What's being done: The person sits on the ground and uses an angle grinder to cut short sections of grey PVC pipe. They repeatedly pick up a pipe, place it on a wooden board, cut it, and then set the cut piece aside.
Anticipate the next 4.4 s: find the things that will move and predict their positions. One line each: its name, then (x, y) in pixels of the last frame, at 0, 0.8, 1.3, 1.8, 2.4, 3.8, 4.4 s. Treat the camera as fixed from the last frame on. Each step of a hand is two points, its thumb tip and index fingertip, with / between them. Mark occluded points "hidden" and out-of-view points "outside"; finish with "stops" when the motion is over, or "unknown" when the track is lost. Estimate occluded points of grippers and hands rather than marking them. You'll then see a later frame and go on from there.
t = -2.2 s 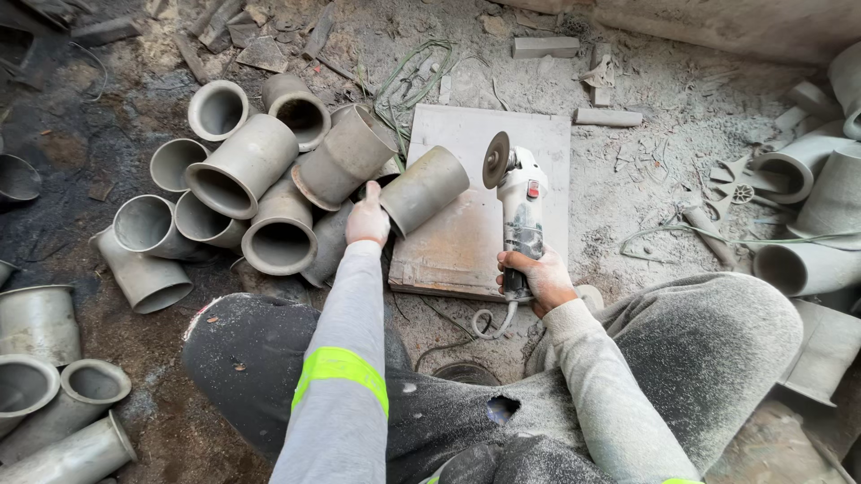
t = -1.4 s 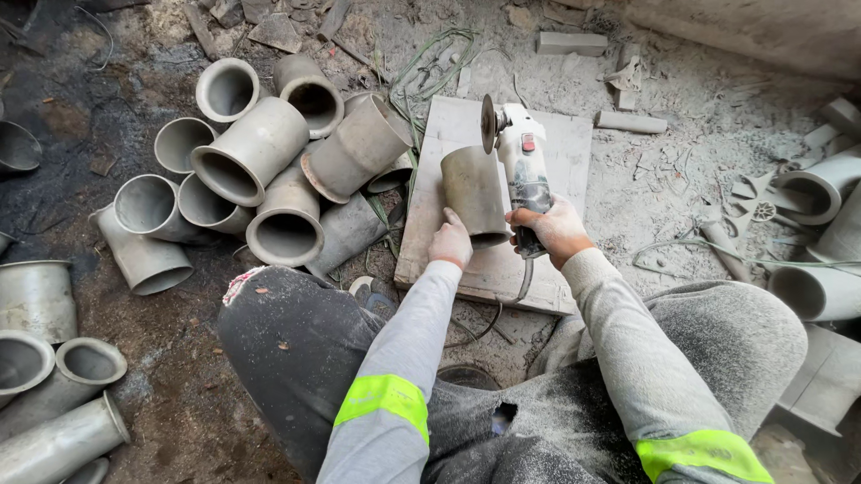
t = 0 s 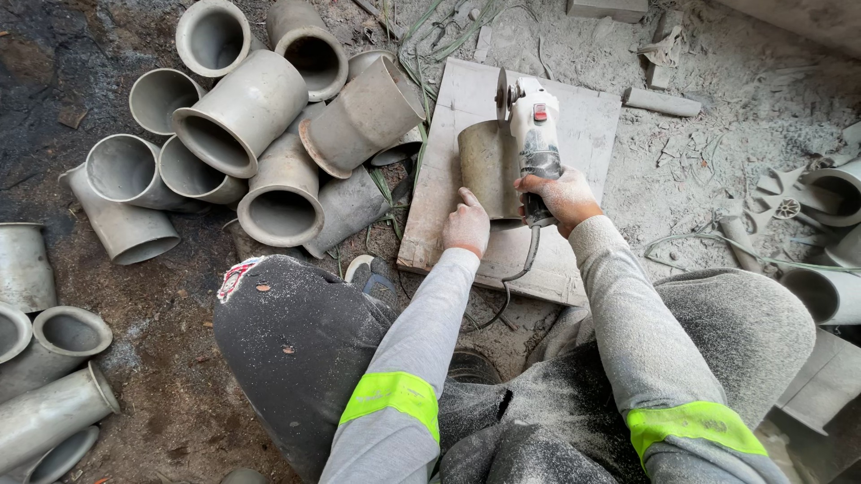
white angle grinder: (534, 140) (535, 149) (537, 160) (538, 175) (538, 190) (539, 225) (539, 233)
right hand: (519, 185)/(525, 183) (520, 194)/(529, 195) (522, 204)/(530, 205) (523, 219)/(531, 217) (523, 236)/(533, 232) (521, 271)/(534, 263) (524, 281)/(534, 274)

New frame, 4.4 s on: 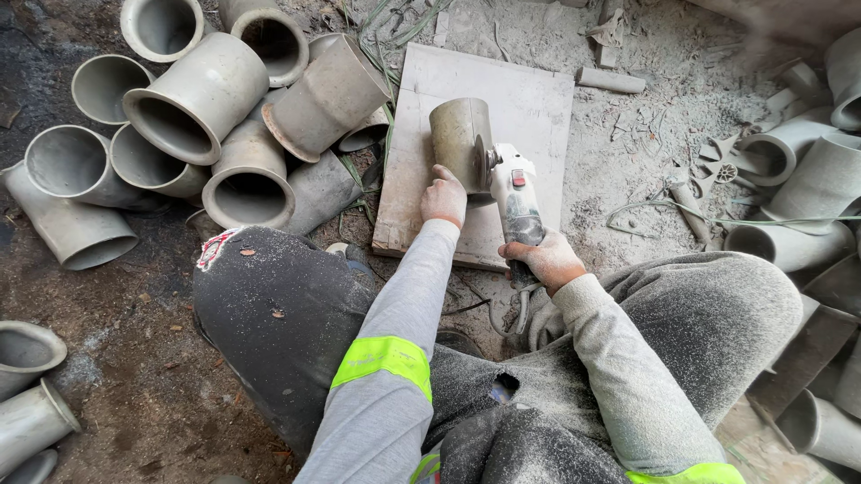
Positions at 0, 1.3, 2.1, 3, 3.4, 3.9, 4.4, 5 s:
white angle grinder: (514, 203) (529, 187) (508, 196) (501, 167) (507, 165) (538, 151) (497, 121) (486, 104)
grey flanged PVC pipe section: (461, 148) (350, 199) hidden hidden hidden hidden hidden hidden
grey flanged PVC pipe section: (326, 98) (326, 98) (326, 98) (326, 98) (341, 64) (437, 161) (443, 158) (447, 156)
left hand: (448, 184)/(431, 166) (328, 193)/(310, 206) outside (274, 105)/(269, 79) (329, 81)/(312, 64) (431, 195)/(409, 161) (427, 193)/(412, 169) (429, 189)/(415, 168)
right hand: (502, 251)/(511, 244) (511, 221)/(513, 226) (494, 230)/(496, 234) (492, 206)/(495, 204) (496, 202)/(500, 202) (519, 194)/(521, 192) (486, 163)/(493, 162) (477, 142)/(483, 145)

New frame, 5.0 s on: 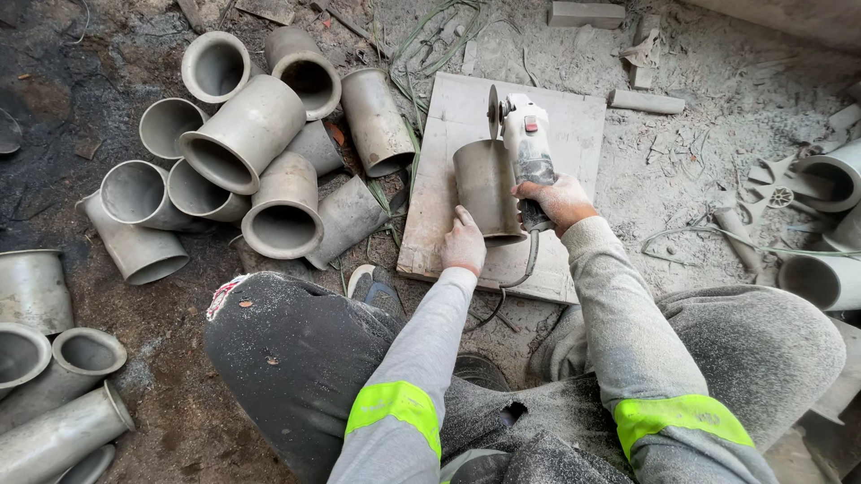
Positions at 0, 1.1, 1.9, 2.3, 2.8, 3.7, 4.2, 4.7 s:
white angle grinder: (527, 152) (528, 160) (530, 173) (530, 180) (532, 191) (535, 214) (536, 224) (535, 231)
right hand: (517, 190)/(524, 191) (516, 203)/(523, 199) (519, 214)/(527, 214) (519, 223)/(530, 222) (522, 234)/(531, 233) (522, 257)/(530, 253) (522, 269)/(530, 265) (522, 277)/(532, 272)

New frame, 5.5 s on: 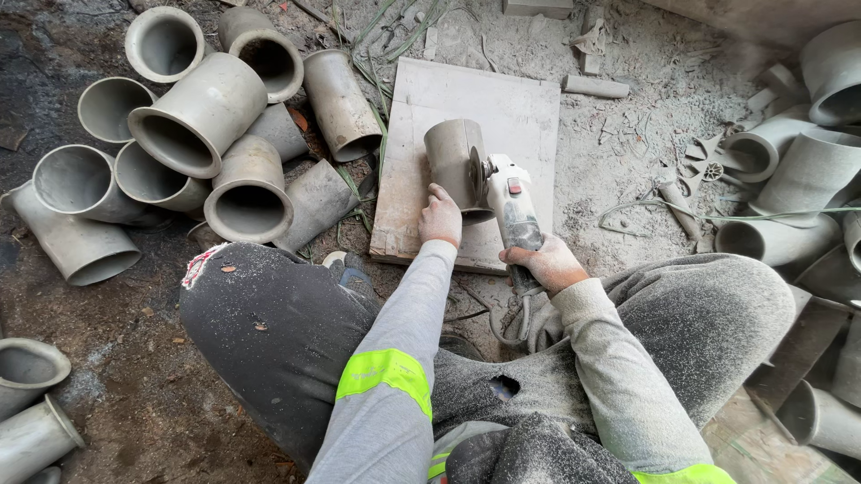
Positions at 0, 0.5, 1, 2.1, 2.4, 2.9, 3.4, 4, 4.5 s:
white angle grinder: (511, 212) (515, 220) (515, 223) (515, 205) (540, 192) (521, 188) (530, 182) (523, 129) (504, 108)
grey flanged PVC pipe section: (456, 168) (457, 168) (456, 167) (496, 16) hidden hidden hidden hidden hidden
grey flanged PVC pipe section: (249, 192) (249, 192) (249, 192) (249, 192) (249, 192) (249, 192) (349, 155) (455, 169) (458, 155)
left hand: (443, 201)/(428, 184) (443, 201)/(428, 185) (443, 200)/(428, 184) (416, 23)/(411, 14) (425, 13)/outside (229, 208)/(219, 191) (320, 157)/(318, 146) (434, 207)/(418, 177) (439, 199)/(425, 173)
right hand: (503, 255)/(512, 251) (506, 266)/(516, 260) (507, 269)/(517, 262) (508, 241)/(508, 243) (528, 227)/(529, 228) (511, 227)/(513, 227) (518, 220)/(519, 218) (513, 175)/(517, 170) (495, 149)/(500, 147)

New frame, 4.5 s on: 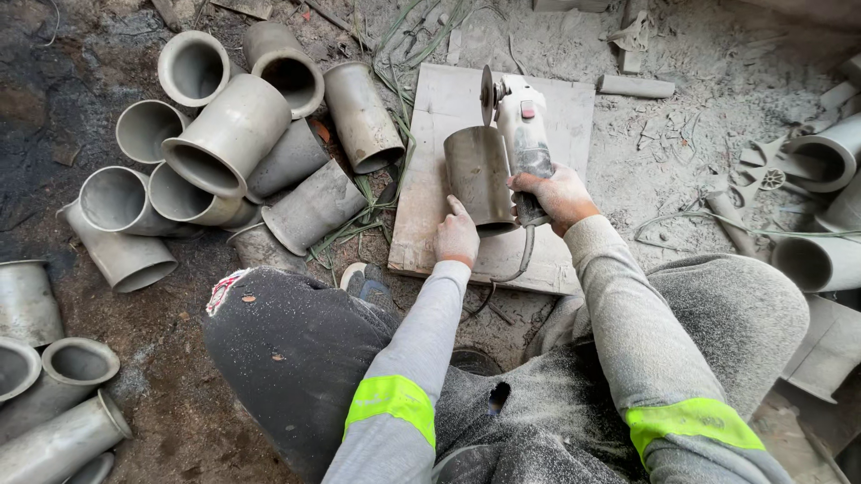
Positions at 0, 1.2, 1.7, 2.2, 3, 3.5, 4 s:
white angle grinder: (523, 138) (518, 141) (519, 149) (522, 158) (524, 173) (525, 181) (525, 193)
right hand: (513, 182)/(520, 177) (509, 181)/(517, 182) (511, 189)/(519, 188) (513, 200)/(522, 198) (514, 215)/(524, 213) (513, 225)/(522, 223) (515, 236)/(523, 235)

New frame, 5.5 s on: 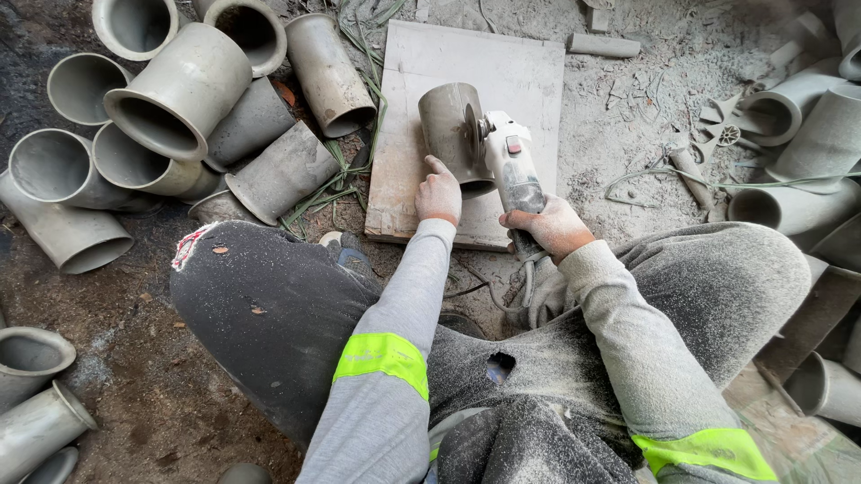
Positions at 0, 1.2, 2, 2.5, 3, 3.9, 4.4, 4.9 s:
white angle grinder: (510, 172) (515, 190) (570, 172) (552, 208) (551, 215) (621, 128) (498, 155) (492, 154)
grey flanged PVC pipe section: (453, 136) (452, 136) (437, 156) hidden hidden hidden hidden hidden
left hand: (441, 179)/(421, 155) (441, 178)/(421, 155) (407, 159)/(396, 140) unknown
right hand: (503, 221)/(512, 214) (508, 238)/(517, 226) (561, 196)/(555, 194) (551, 181)/(545, 180) (550, 201)/(539, 205) (589, 175)/(594, 171) (484, 227)/(504, 204) (478, 227)/(501, 202)

